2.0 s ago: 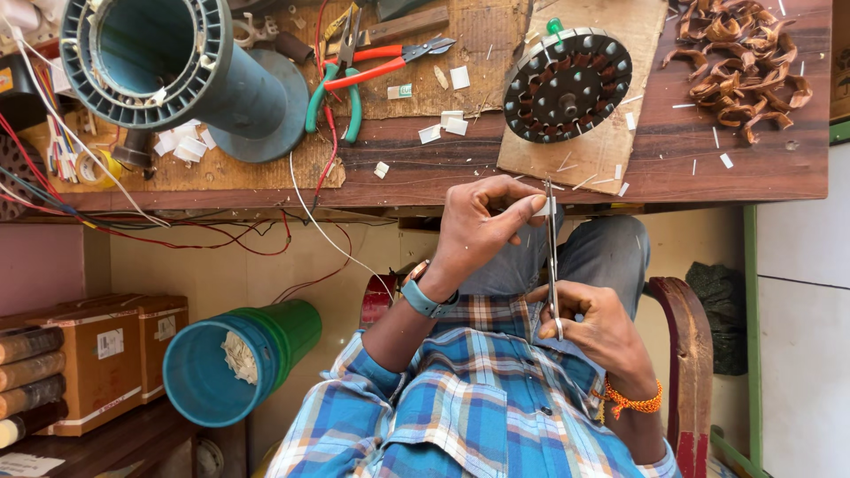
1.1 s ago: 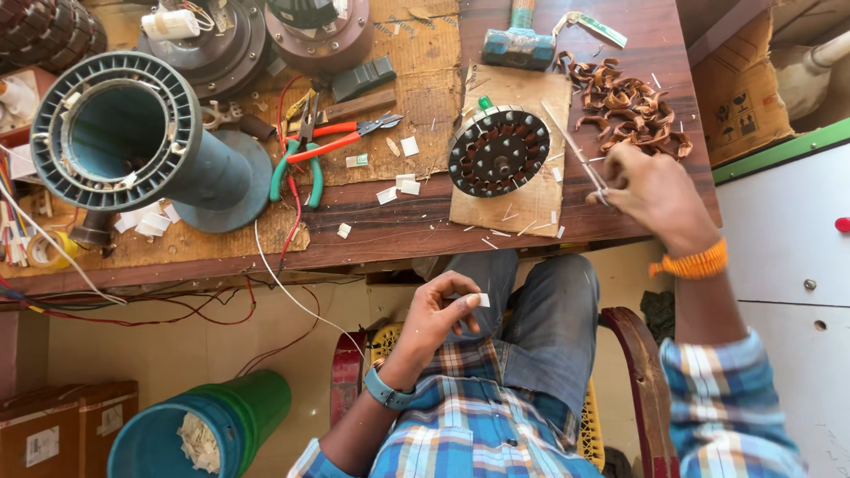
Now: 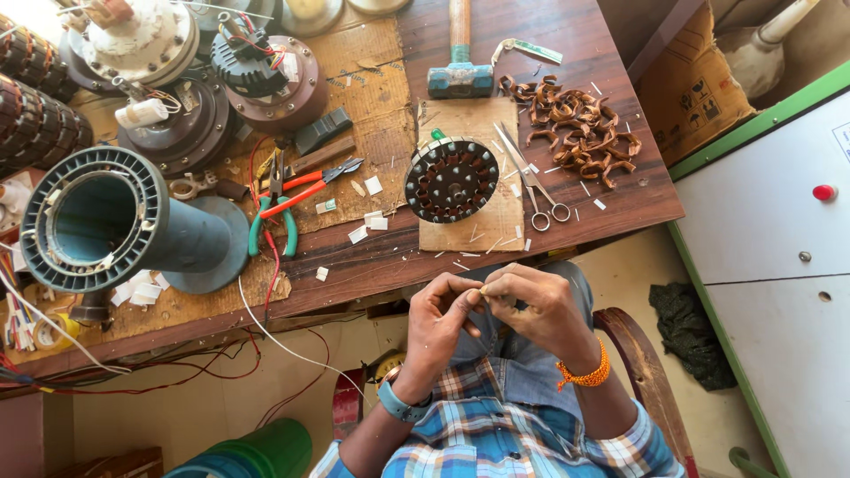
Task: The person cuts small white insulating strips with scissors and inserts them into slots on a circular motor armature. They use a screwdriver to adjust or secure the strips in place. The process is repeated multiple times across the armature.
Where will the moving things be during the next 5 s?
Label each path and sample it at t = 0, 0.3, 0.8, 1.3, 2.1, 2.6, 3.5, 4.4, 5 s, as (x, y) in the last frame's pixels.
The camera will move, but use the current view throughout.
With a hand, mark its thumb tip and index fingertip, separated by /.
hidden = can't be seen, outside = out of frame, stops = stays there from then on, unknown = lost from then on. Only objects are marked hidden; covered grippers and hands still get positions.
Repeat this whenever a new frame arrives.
small white insulating strip: (481, 292) (477, 291) (477, 288) (484, 282) (472, 292) (467, 298) hidden (487, 325) (524, 304)
left hand: (475, 292)/(481, 287) (469, 290)/(471, 284) (478, 292)/(478, 285) (475, 293)/(471, 276) (468, 293)/(467, 290) (459, 292)/(459, 294) (478, 307)/(473, 298) (478, 338)/(474, 323) (438, 196)/(410, 166)
right hand: (489, 302)/(489, 293) (482, 288)/(480, 276) (488, 293)/(486, 284) (497, 274)/(503, 260) (474, 297)/(479, 287) (473, 300)/(476, 287) (490, 304)/(490, 294) (500, 318)/(499, 316) (532, 305)/(531, 297)

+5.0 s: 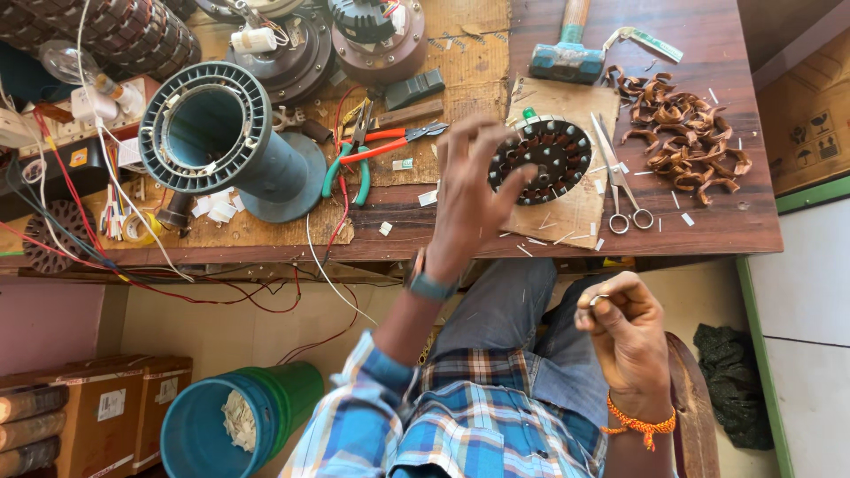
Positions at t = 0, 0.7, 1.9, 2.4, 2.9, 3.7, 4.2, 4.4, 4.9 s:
round motor armature with shaft: (542, 161) (567, 202) (566, 205) (571, 209) (583, 204) (554, 229) (556, 246) (554, 252) (558, 257)
small white insulating strip: (595, 301) (607, 243) (580, 211) (576, 222) hidden hidden hidden hidden hidden
left hand: (530, 172)/(509, 136) (555, 215)/(571, 160) (565, 217)/(579, 177) (561, 230)/(572, 194) (567, 227)/(578, 188) (546, 250)/(543, 208) (554, 257)/(538, 230) (557, 267)/(537, 240) (561, 276)/(540, 249)
right hand: (603, 304)/(604, 295) (613, 238)/(620, 239) (588, 210)/(594, 207) (598, 231)/(584, 217) (600, 236)/(580, 214) (551, 244)/(561, 205) (556, 253)/(566, 228) (556, 261)/(563, 239) (572, 263)/(576, 243)

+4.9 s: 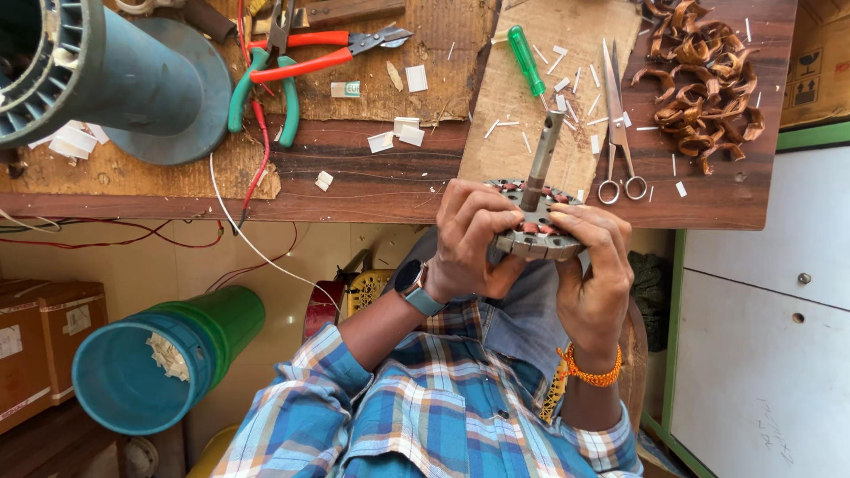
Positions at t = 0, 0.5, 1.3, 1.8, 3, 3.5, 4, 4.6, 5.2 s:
round motor armature with shaft: (534, 226) (543, 224) (540, 212) (541, 214) (558, 224) (542, 175) (535, 175) (551, 186) (517, 104)
green-handled screwdriver: (529, 69) (529, 69) (529, 69) (745, 129) (645, 249) (600, 150) (545, 101) stops
left hand: (532, 246)/(515, 217) (518, 234)/(525, 201) (532, 256)/(507, 197) (531, 240)/(515, 194) (552, 241)/(579, 208) (519, 194)/(536, 153) (522, 187)/(531, 146) (549, 222)/(571, 170) (514, 135)/(517, 92)
right hand: (547, 234)/(558, 213) (555, 224)/(568, 205) (566, 42)/(562, 31) (734, 128)/(731, 107) (601, 242)/(638, 212) (595, 157)/(599, 124) (592, 192)/(611, 160) (528, 247)/(519, 238) (538, 113)/(564, 45)

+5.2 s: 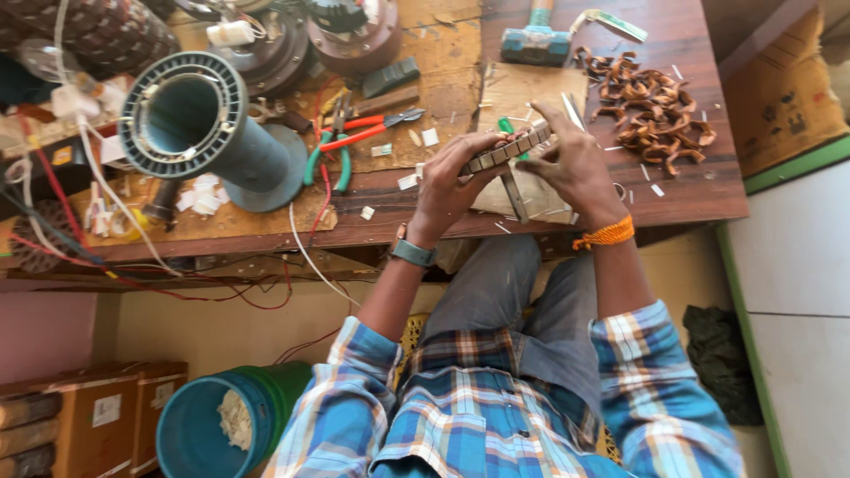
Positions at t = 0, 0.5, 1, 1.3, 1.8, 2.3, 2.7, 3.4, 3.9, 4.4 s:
round motor armature with shaft: (506, 150) (515, 168) (499, 166) (490, 163) (514, 160) (542, 175) (544, 178) (546, 184) (541, 183) (551, 162)
green-handled screwdriver: (509, 130) (620, 205) (583, 285) (548, 296) (610, 289) (632, 263) (592, 228) (577, 236) (579, 246) (637, 191)
left hand: (504, 169)/(498, 135) (511, 191)/(514, 156) (486, 185)/(494, 156) (486, 179)/(486, 145) (505, 178)/(517, 142) (525, 196)/(550, 161) (532, 201)/(555, 164) (541, 214)/(559, 175) (533, 209)/(549, 176) (540, 180)/(550, 147)
right hand: (528, 158)/(537, 109) (619, 217)/(629, 197) (583, 281)/(588, 262) (545, 286)/(540, 272) (613, 281)/(613, 263) (628, 267)/(649, 253) (584, 225)/(610, 220) (578, 224)/(625, 220) (562, 236)/(593, 232) (634, 186)/(655, 172)

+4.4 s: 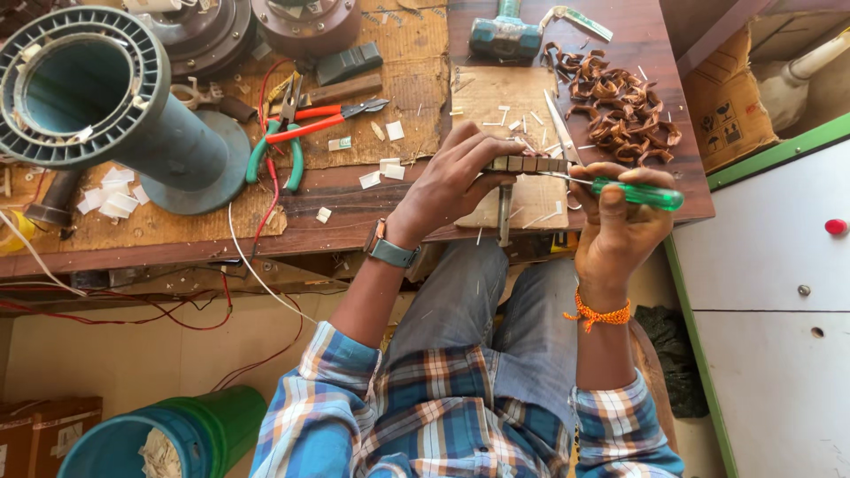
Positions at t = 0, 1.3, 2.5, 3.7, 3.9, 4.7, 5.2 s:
steel scissors: (563, 135) (563, 135) (563, 135) (630, 300) (650, 310) (677, 314) (699, 317)
green-handled screwdriver: (624, 191) (565, 218) (513, 117) stops
left hand: (510, 183)/(522, 147) (505, 180)/(519, 139) (387, 192)/(384, 179) (342, 122)/(331, 104) (339, 136)/(338, 122) (329, 152)/(329, 141) (326, 158)/(321, 149)
right hand: (610, 188)/(628, 175) (547, 201)/(565, 197) (575, 120)/(567, 112) (595, 289)/(610, 251) (592, 303)/(598, 287) (661, 271)/(663, 255) (640, 298)/(648, 273)

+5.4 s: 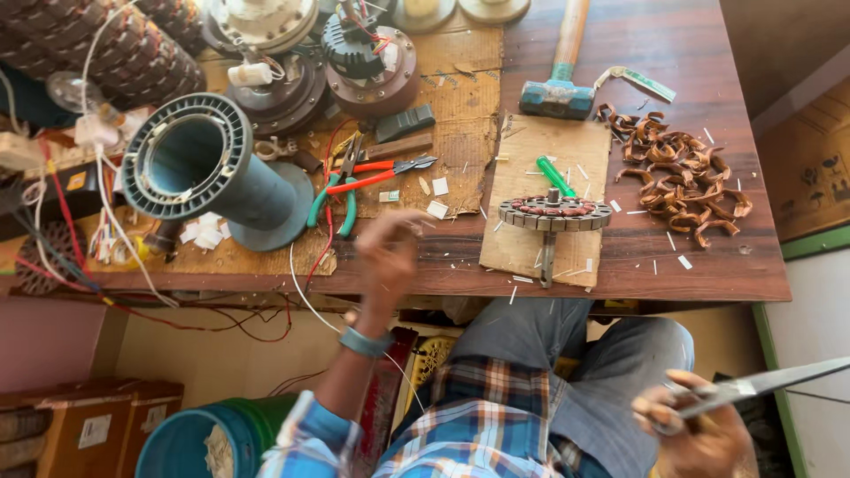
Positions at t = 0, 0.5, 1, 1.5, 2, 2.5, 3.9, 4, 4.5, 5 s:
steel scissors: (737, 390) (626, 366) (604, 382) (604, 379) (598, 380) (711, 376) (621, 360) (601, 378) (593, 380) (589, 369)
small white insulating strip: hidden (609, 307) (602, 326) (603, 325) (596, 318) (596, 358) (595, 320) (594, 320) (590, 321) (586, 317)
left hand: (419, 224)/(425, 214) (600, 307)/(609, 293) (602, 315)/(602, 311) (603, 316)/(603, 313) (592, 306)/(594, 309) (589, 362)/(606, 326) (591, 312)/(600, 307) (592, 310)/(599, 308) (590, 312)/(593, 314) (585, 309)/(586, 313)
right hand: (676, 407)/(685, 371) (584, 432)/(578, 373) (577, 455)/(563, 402) (573, 457)/(563, 401) (581, 437)/(573, 431) (612, 365)/(625, 341) (582, 405)/(577, 355) (574, 439)/(556, 382) (572, 455)/(554, 400) (570, 449)/(556, 398)

